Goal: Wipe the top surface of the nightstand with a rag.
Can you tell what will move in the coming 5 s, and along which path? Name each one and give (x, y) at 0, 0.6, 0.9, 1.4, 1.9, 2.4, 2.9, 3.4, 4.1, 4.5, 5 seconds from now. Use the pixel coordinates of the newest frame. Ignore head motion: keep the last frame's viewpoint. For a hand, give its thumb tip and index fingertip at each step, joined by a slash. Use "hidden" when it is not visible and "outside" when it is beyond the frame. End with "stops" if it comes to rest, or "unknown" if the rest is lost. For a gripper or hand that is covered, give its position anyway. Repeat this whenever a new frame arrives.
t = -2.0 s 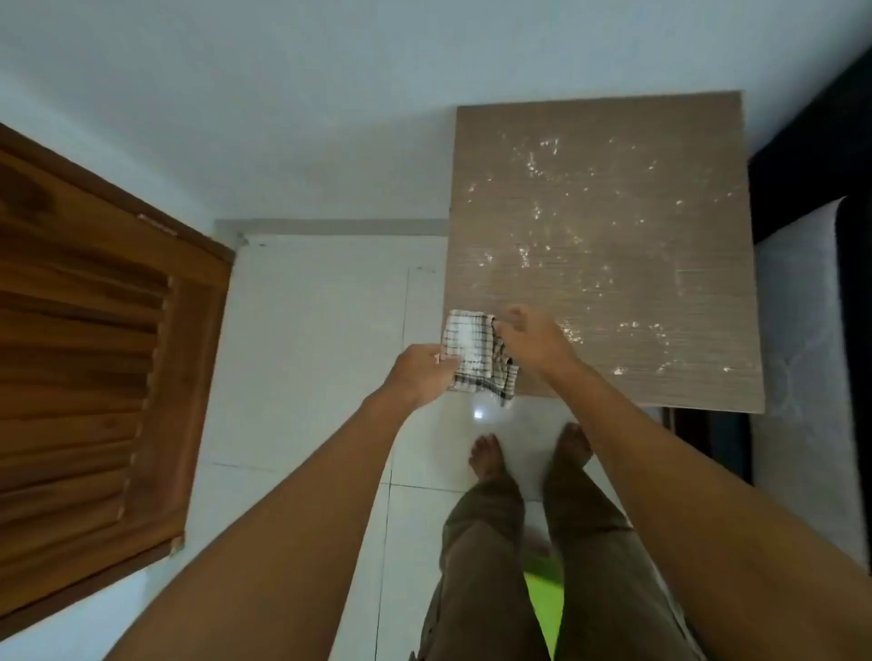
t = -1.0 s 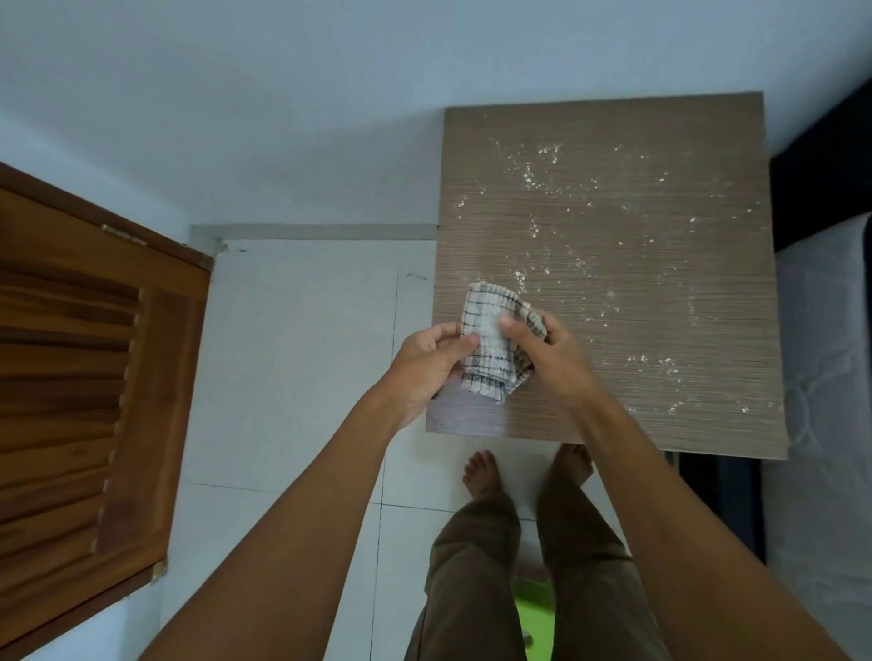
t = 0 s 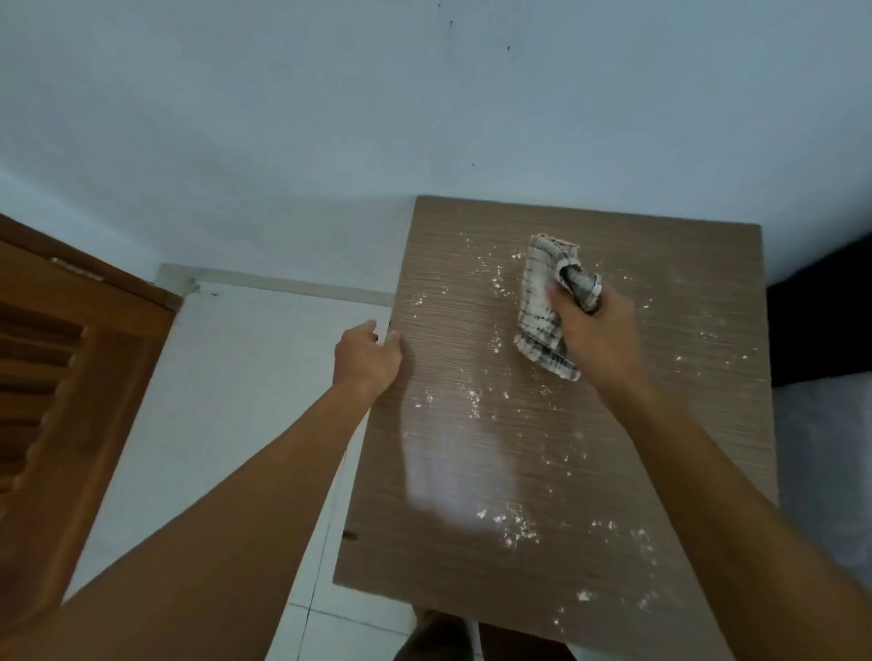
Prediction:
checkered rag: (550, 303) (460, 201) (462, 214) (443, 231) (426, 342) (470, 344) (437, 202) (412, 296) (479, 411) (558, 215) (523, 235)
left hand: (397, 329)/(374, 321) (393, 326)/(394, 328) (394, 327)/(396, 329) (395, 325)/(397, 327) (387, 349)/(392, 352) (389, 349)/(390, 351) (388, 349)/(390, 351) (340, 334)/(385, 361) (444, 334)/(434, 285) (459, 339)/(445, 280) (459, 339)/(445, 281)
right hand: (549, 285)/(541, 282) (489, 199)/(484, 187) (477, 232)/(463, 201) (451, 246)/(436, 214) (440, 358)/(409, 330) (479, 341)/(452, 332) (452, 211)/(442, 200) (422, 313)/(391, 287) (495, 421)/(459, 387) (572, 228)/(556, 195) (540, 253)/(523, 218)

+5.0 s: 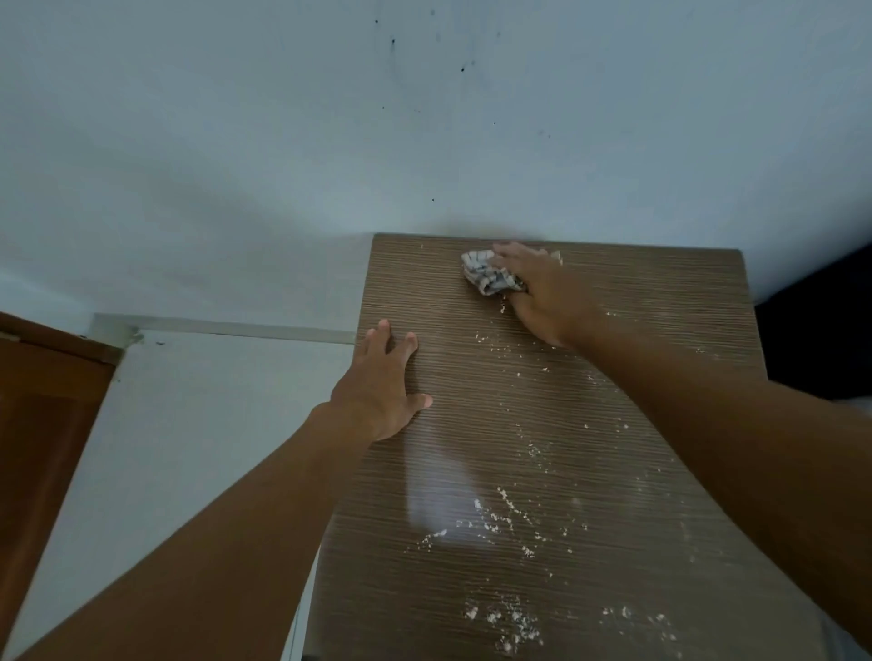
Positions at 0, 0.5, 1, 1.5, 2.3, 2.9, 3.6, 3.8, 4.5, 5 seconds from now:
checkered rag: (493, 271) (471, 468) (526, 435) (630, 229) (577, 351) (556, 505) (505, 452) (523, 536) (721, 248) (674, 357)
left hand: (431, 394)/(411, 327) (425, 394)/(411, 327) (436, 397)/(408, 337) (533, 375)/(514, 298) (497, 370)/(515, 310) (490, 363)/(513, 313) (473, 355)/(510, 315) (510, 366)/(505, 314) (607, 386)/(572, 309) (607, 387)/(581, 307)
right hand: (513, 291)/(492, 253) (484, 500)/(450, 453) (529, 443)/(505, 402) (660, 245)/(636, 211) (590, 376)/(564, 341) (571, 524)/(548, 482) (524, 487)/(493, 436) (545, 575)/(503, 517) (751, 268)/(731, 230) (693, 396)/(662, 346)

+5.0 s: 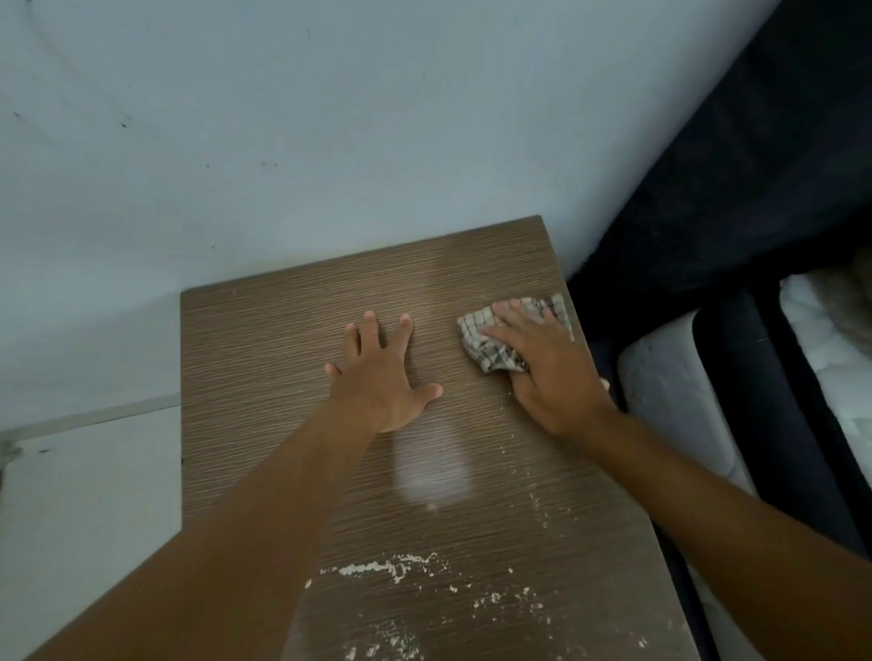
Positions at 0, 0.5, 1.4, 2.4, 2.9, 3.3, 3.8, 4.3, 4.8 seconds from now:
checkered rag: (497, 335) (439, 563) (515, 321) (475, 597) (393, 284) (321, 421) (341, 644) (248, 373) (190, 532)
left hand: (442, 383)/(405, 309) (441, 386)/(411, 318) (437, 407)/(420, 344) (423, 448)/(417, 386) (390, 485)/(375, 423) (271, 490)/(284, 448) (210, 545)/(182, 498) (183, 588)/(198, 573) (183, 594)/(203, 586)
right hand: (521, 367)/(486, 327) (452, 611)/(412, 554) (529, 355)/(507, 311) (486, 617)/(464, 585) (408, 301)/(395, 281) (343, 453)/(305, 413) (363, 649)/(316, 630) (254, 383)/(245, 374) (206, 548)/(164, 522)

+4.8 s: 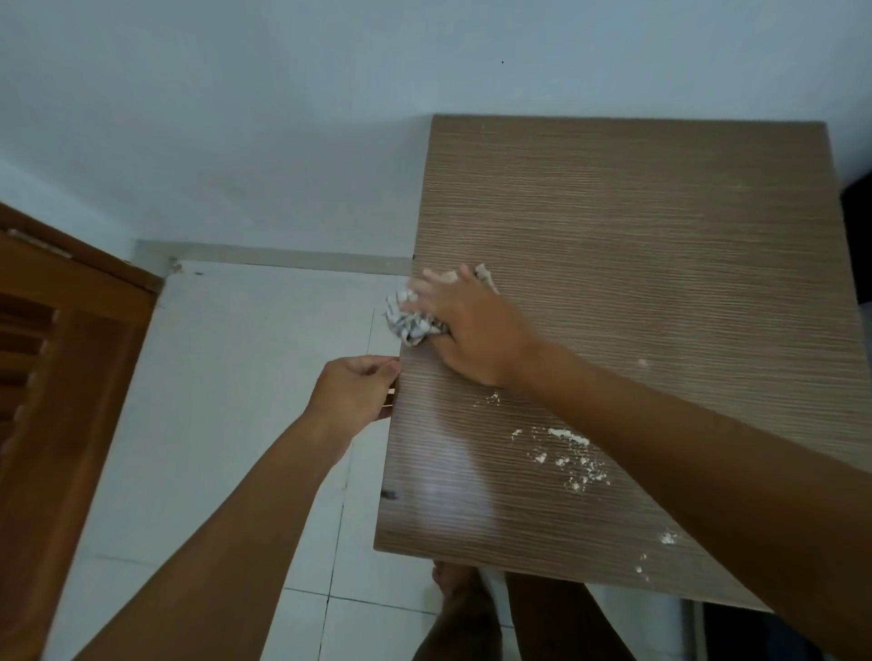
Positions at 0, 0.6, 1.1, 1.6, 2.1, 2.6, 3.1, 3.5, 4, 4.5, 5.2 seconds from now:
checkered rag: (422, 311) (540, 489) (429, 424) (537, 520) (530, 346) (543, 442) (644, 483) (677, 273) (611, 443) (801, 481) (864, 522)
left hand: (395, 365)/(407, 368) (413, 378)/(405, 372) (398, 377)/(403, 382) (456, 398)/(433, 336) (436, 403)/(455, 349) (436, 399)/(455, 346) (496, 402)/(482, 348) (533, 417)/(532, 349) (522, 425)/(533, 350) (575, 410)/(566, 359) (600, 415)/(593, 363)
right hand: (435, 328)/(402, 297) (560, 514)/(519, 491) (441, 452)/(410, 414) (556, 575)/(519, 552) (553, 349)/(526, 336) (560, 485)/(522, 450) (670, 491)/(625, 455) (702, 290)/(672, 281) (624, 495)/(584, 440) (824, 518)/(801, 458) (850, 562)/(868, 494)

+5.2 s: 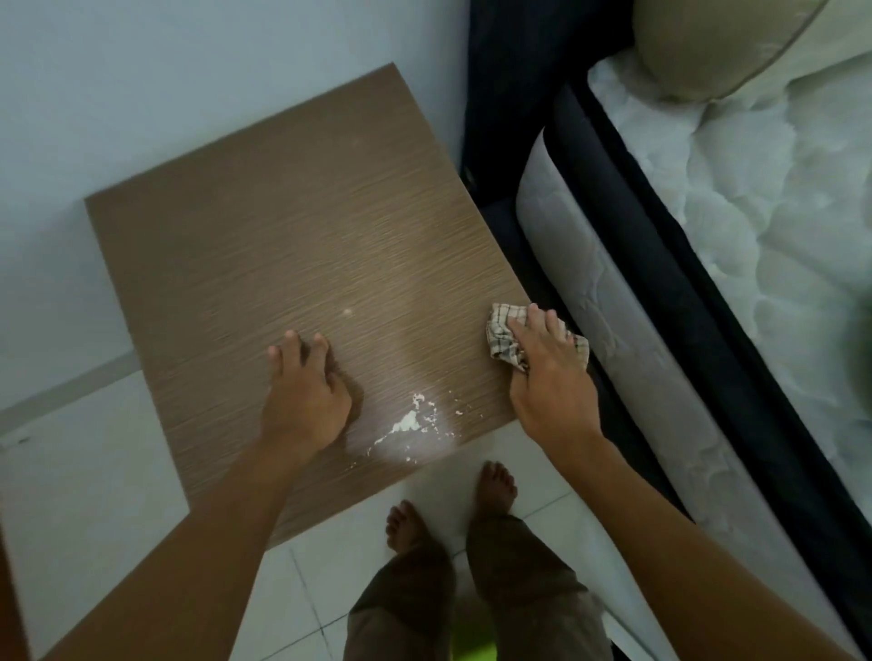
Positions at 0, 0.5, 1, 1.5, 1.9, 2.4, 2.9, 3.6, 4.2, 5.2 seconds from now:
checkered rag: (520, 337) (459, 386) (419, 386) (454, 364) (378, 439) (320, 541) (337, 377) (283, 556) (225, 384) (145, 368)
left hand: (332, 369)/(317, 332) (333, 373)/(317, 331) (318, 379)/(319, 336) (314, 384)/(320, 339) (310, 388)/(328, 345) (307, 393)/(327, 348) (273, 414)/(287, 367) (235, 428)/(244, 396) (179, 517)/(206, 517) (168, 538)/(201, 525)
right hand: (524, 367)/(516, 317) (452, 419)/(449, 363) (422, 413)/(422, 372) (449, 393)/(448, 343) (372, 469)/(366, 421) (329, 552)/(314, 507) (344, 399)/(328, 366) (293, 564)/(278, 538) (232, 410)/(213, 372) (170, 372)/(154, 361)

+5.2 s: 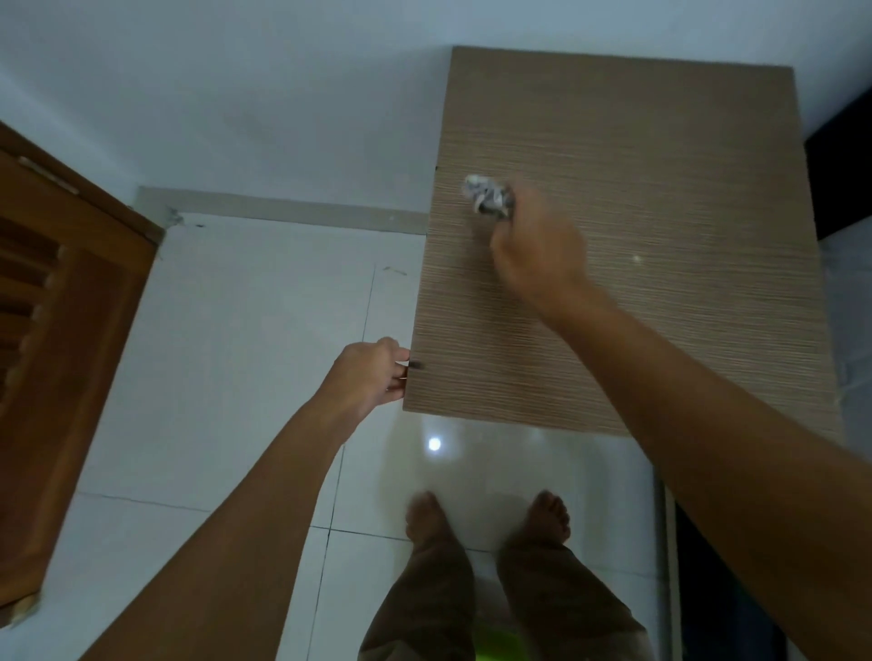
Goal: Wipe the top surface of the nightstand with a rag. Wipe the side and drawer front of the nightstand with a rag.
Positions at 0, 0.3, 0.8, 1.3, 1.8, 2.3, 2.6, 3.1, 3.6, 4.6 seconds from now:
checkered rag: (488, 196) (472, 175) (421, 395) (542, 357) (622, 207) (665, 191) (598, 260) (451, 356) (492, 501) (770, 506)
left hand: (394, 351)/(411, 361) (392, 352)/(413, 362) (370, 332)/(381, 341) (471, 311)/(452, 281) (531, 264)/(487, 225) (505, 240)/(475, 231) (466, 282)/(452, 272) (378, 357)/(409, 348) (399, 398)/(417, 400) (425, 414)/(413, 400)
right hand: (508, 211)/(492, 196) (476, 202)/(457, 175) (424, 432)/(396, 404) (548, 324)/(526, 318) (623, 200)/(620, 191) (668, 189)/(662, 173) (574, 254)/(577, 246) (473, 365)/(450, 347) (512, 503)/(486, 495) (765, 520)/(770, 502)

